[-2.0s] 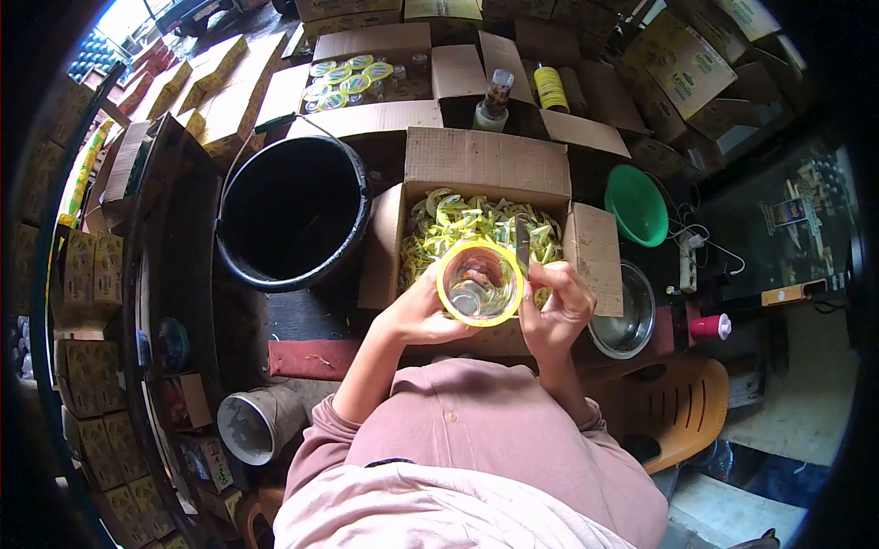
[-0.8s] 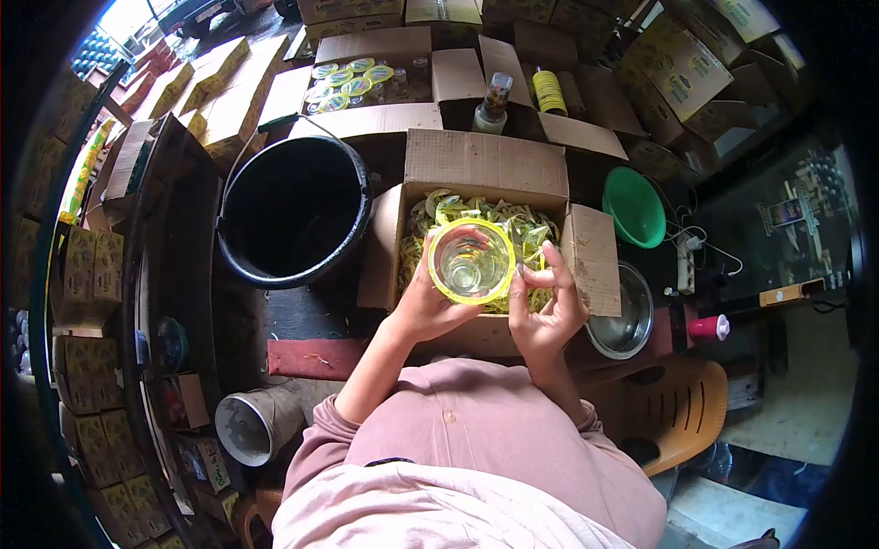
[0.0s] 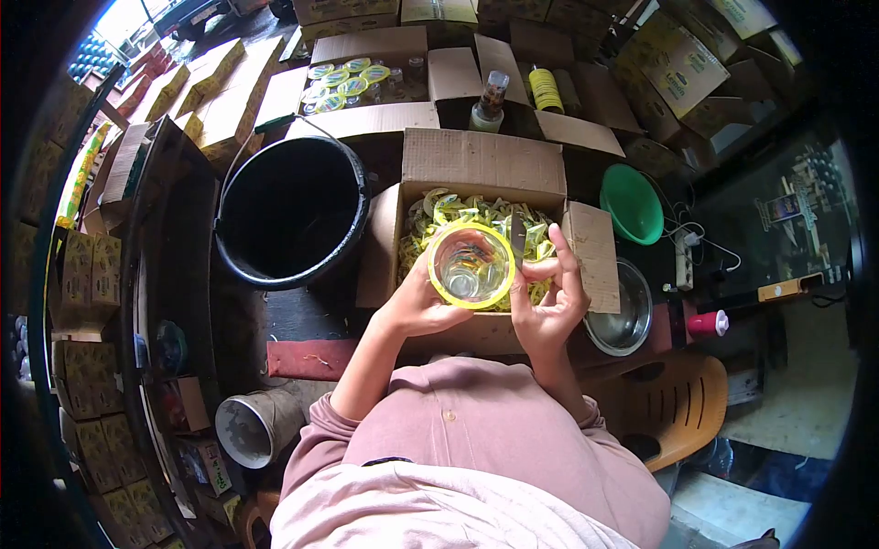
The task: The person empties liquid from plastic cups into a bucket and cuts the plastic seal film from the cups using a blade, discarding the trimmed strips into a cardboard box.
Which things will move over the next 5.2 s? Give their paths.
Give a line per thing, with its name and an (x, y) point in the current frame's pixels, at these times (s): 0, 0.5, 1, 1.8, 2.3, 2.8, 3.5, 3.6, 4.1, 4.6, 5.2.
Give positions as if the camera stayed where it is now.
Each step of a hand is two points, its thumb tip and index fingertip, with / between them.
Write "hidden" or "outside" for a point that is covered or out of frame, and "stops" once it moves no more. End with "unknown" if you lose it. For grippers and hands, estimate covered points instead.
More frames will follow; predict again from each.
clear plastic cup with yellow rim: (471, 266) (470, 268) (476, 278) (468, 256) (476, 264) (474, 266) (478, 275) (477, 273) (476, 276) (472, 275) (474, 287)
left hand: (480, 303)/(477, 237) (495, 305)/(483, 237) (489, 320)/(490, 247) (496, 289)/(470, 227) (491, 297)/(478, 236) (495, 305)/(480, 232) (488, 315)/(483, 239) (489, 313)/(482, 238) (485, 318)/(489, 244) (484, 312)/(483, 241) (478, 328)/(487, 253)
right hand: (514, 274)/(555, 227) (514, 272)/(560, 223) (514, 275)/(556, 226) (508, 278)/(561, 238) (517, 274)/(574, 233) (517, 276)/(585, 234) (516, 269)/(585, 227) (514, 271)/(586, 229) (516, 278)/(580, 233) (510, 285)/(576, 243) (512, 274)/(570, 232)

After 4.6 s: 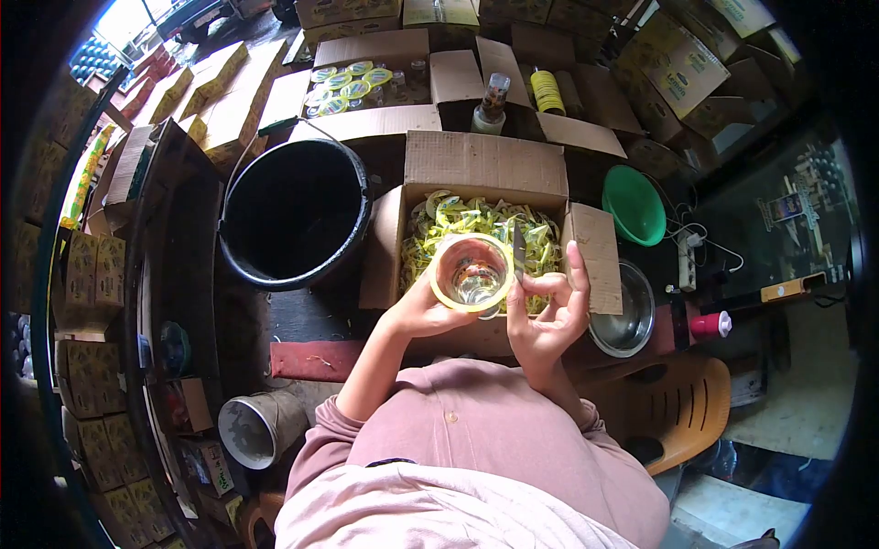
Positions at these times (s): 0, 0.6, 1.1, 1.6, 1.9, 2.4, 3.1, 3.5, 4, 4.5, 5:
left hand: (484, 312)/(483, 242) (478, 327)/(487, 253) (478, 302)/(476, 238) (484, 316)/(475, 244) (484, 320)/(479, 253) (492, 327)/(494, 253) (489, 330)/(488, 252) (494, 318)/(478, 241) (500, 311)/(485, 244) (497, 308)/(486, 241) (495, 318)/(492, 252)
right hand: (510, 284)/(575, 242) (512, 274)/(569, 231) (516, 283)/(539, 254) (506, 285)/(512, 265) (507, 288)/(517, 267) (519, 285)/(527, 268) (522, 282)/(530, 263) (516, 295)/(524, 279) (514, 293)/(524, 278) (522, 288)/(533, 272) (522, 282)/(527, 265)

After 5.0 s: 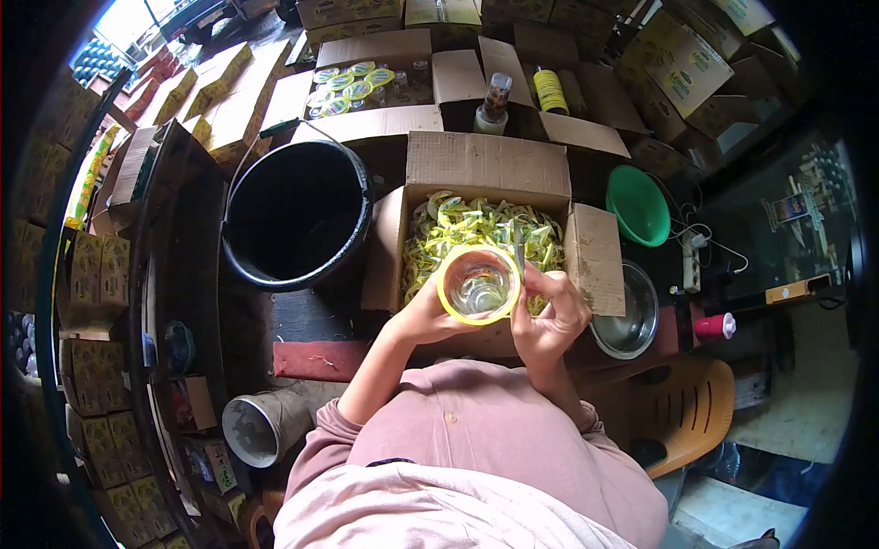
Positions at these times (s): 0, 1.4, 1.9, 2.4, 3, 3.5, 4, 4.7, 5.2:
clear plastic cup with yellow rim: (479, 284) (463, 276) (456, 257) (467, 266) (473, 271) (475, 273) (469, 267) (472, 278) (473, 275)
small metal blade: (519, 250) (556, 254) (507, 241) (511, 231) (513, 241) (517, 246) (497, 257) (497, 268) (537, 241)
left hand: (493, 320)/(490, 254) (442, 285)/(468, 226) (481, 289)/(460, 216) (492, 306)/(466, 217) (491, 312)/(476, 228) (491, 314)/(481, 234) (487, 306)/(473, 224) (487, 319)/(480, 234) (487, 316)/(476, 229)
right hand: (520, 284)/(525, 268) (554, 255)/(555, 231) (510, 271)/(515, 249) (510, 265)/(516, 244) (514, 272)/(517, 253) (518, 275)/(523, 255) (534, 270)/(524, 261) (531, 277)/(519, 269) (533, 248)/(539, 228)

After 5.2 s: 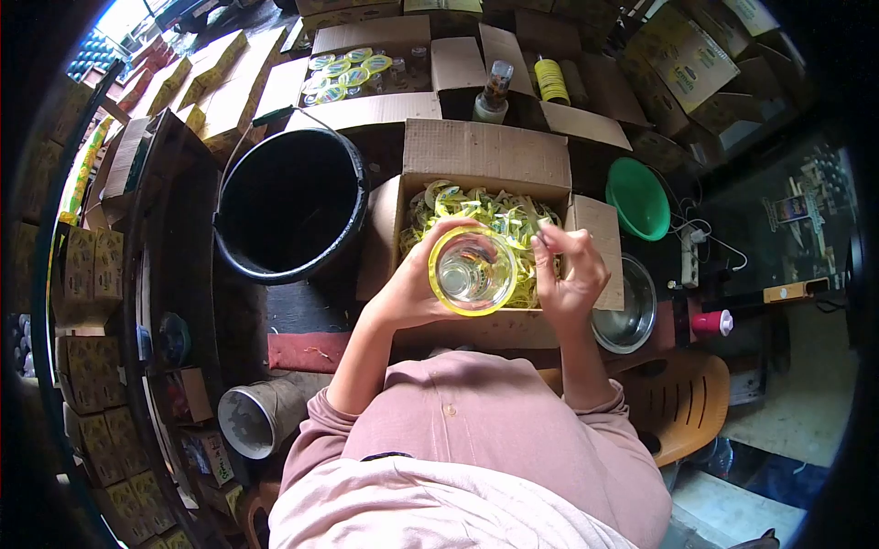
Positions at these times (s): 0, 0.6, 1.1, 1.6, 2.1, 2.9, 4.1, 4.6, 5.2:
clear plastic cup with yellow rim: (472, 270) (360, 229) (439, 245) (453, 232) (456, 236) (437, 288) (405, 250) (414, 233) (381, 187)
small metal blade: (540, 236) (563, 222) (613, 319) (621, 311) (631, 302) (640, 328) (576, 191) (579, 193) (574, 203)
left hand: (486, 313)/(477, 223) (364, 234)/(344, 185) (452, 251)/(441, 205) (488, 256)/(456, 194) (492, 267)/(458, 200) (467, 320)/(424, 236) (433, 275)/(407, 224) (440, 259)/(417, 206) (324, 214)/(290, 184)
right hand: (535, 244)/(542, 223) (556, 244)/(571, 221) (627, 307)/(626, 303) (627, 297)/(620, 303) (636, 324)/(638, 308) (635, 339)/(646, 328) (575, 200)/(585, 195) (571, 194)/(586, 190) (411, 183)/(415, 155)

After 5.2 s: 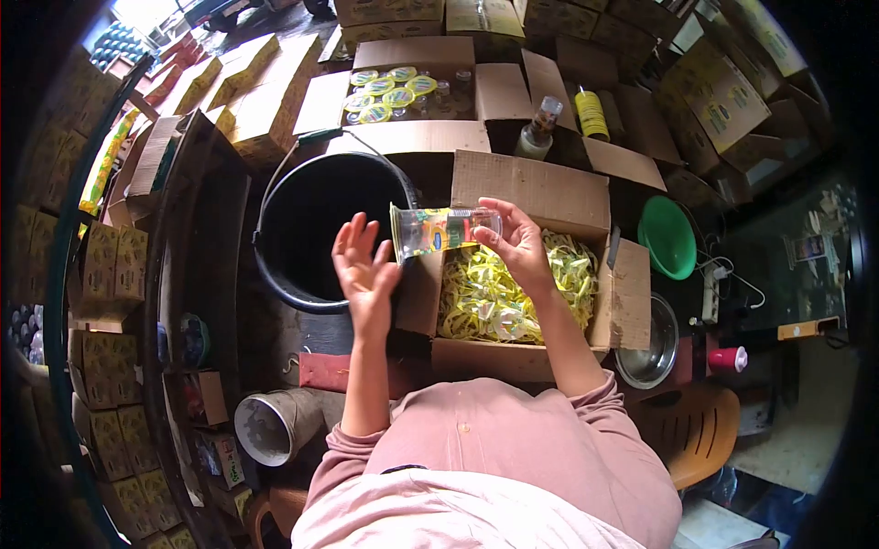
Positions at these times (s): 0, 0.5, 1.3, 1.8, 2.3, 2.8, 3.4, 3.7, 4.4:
clear plastic cup with yellow rim: (442, 231) (404, 227) (575, 94) (544, 117) stops
plastic cup with lemon seal film: (463, 81) (463, 81) (463, 81) (463, 81) (463, 81) (459, 68) (477, 100) (482, 298) (380, 398)
left hand: (392, 260)/(351, 222) (337, 255)/(331, 253) (330, 246)/(334, 243) (340, 252)/(339, 248) (334, 263)/(304, 234) (341, 255)/(314, 232) (359, 256)/(315, 246) (466, 299)/(475, 277) (373, 398)/(361, 374)
right hand: (477, 234)/(479, 202) (425, 247)/(426, 212) (583, 86)/(601, 73) (540, 109)/(551, 94) (468, 89)/(466, 68) (458, 73)/(457, 65) (522, 114)/(526, 101) (505, 335)/(527, 318) (608, 253)/(614, 258)

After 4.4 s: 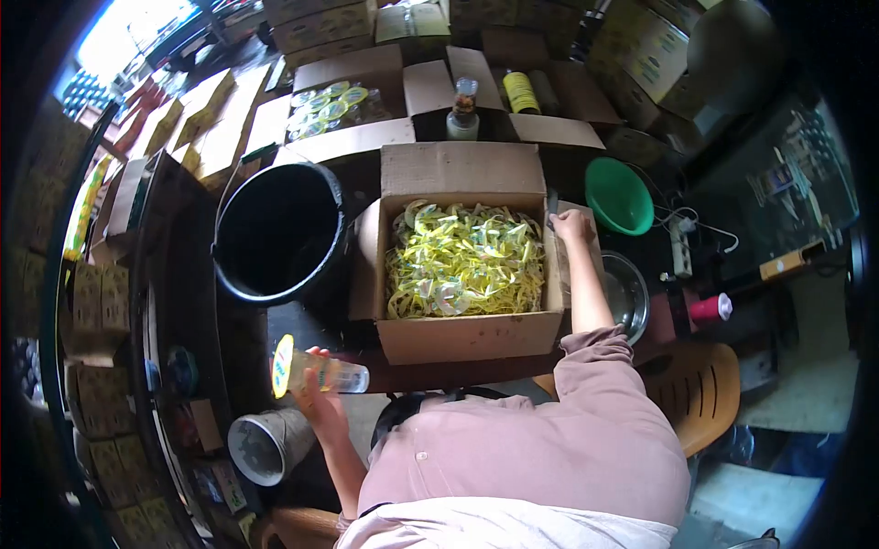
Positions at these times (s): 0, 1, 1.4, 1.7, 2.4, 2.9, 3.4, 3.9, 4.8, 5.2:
small metal blade: (552, 207) (409, 178) (242, 235) (234, 233) (245, 242) (255, 240) (248, 243) (249, 244) (261, 246) (270, 241)
plastic cup with lemon seal film: (317, 372) (244, 240) (243, 238) (250, 236) (252, 236) (256, 235) (268, 243) stops
left hand: (308, 370)/(299, 351) (264, 244)/(249, 230) (269, 240)/(237, 222) (272, 242)/(243, 221) (274, 243)/(244, 221) (277, 246)/(255, 222) (283, 261)/(273, 227) stops
right hand: (548, 217)/(557, 221) (416, 203)/(420, 177) (263, 249)/(244, 231) (256, 250)/(239, 234) (272, 260)/(254, 244) (284, 250)/(263, 234) (272, 229)/(246, 240) (272, 230)/(250, 242) (287, 231)/(266, 246) (298, 223)/(276, 238)

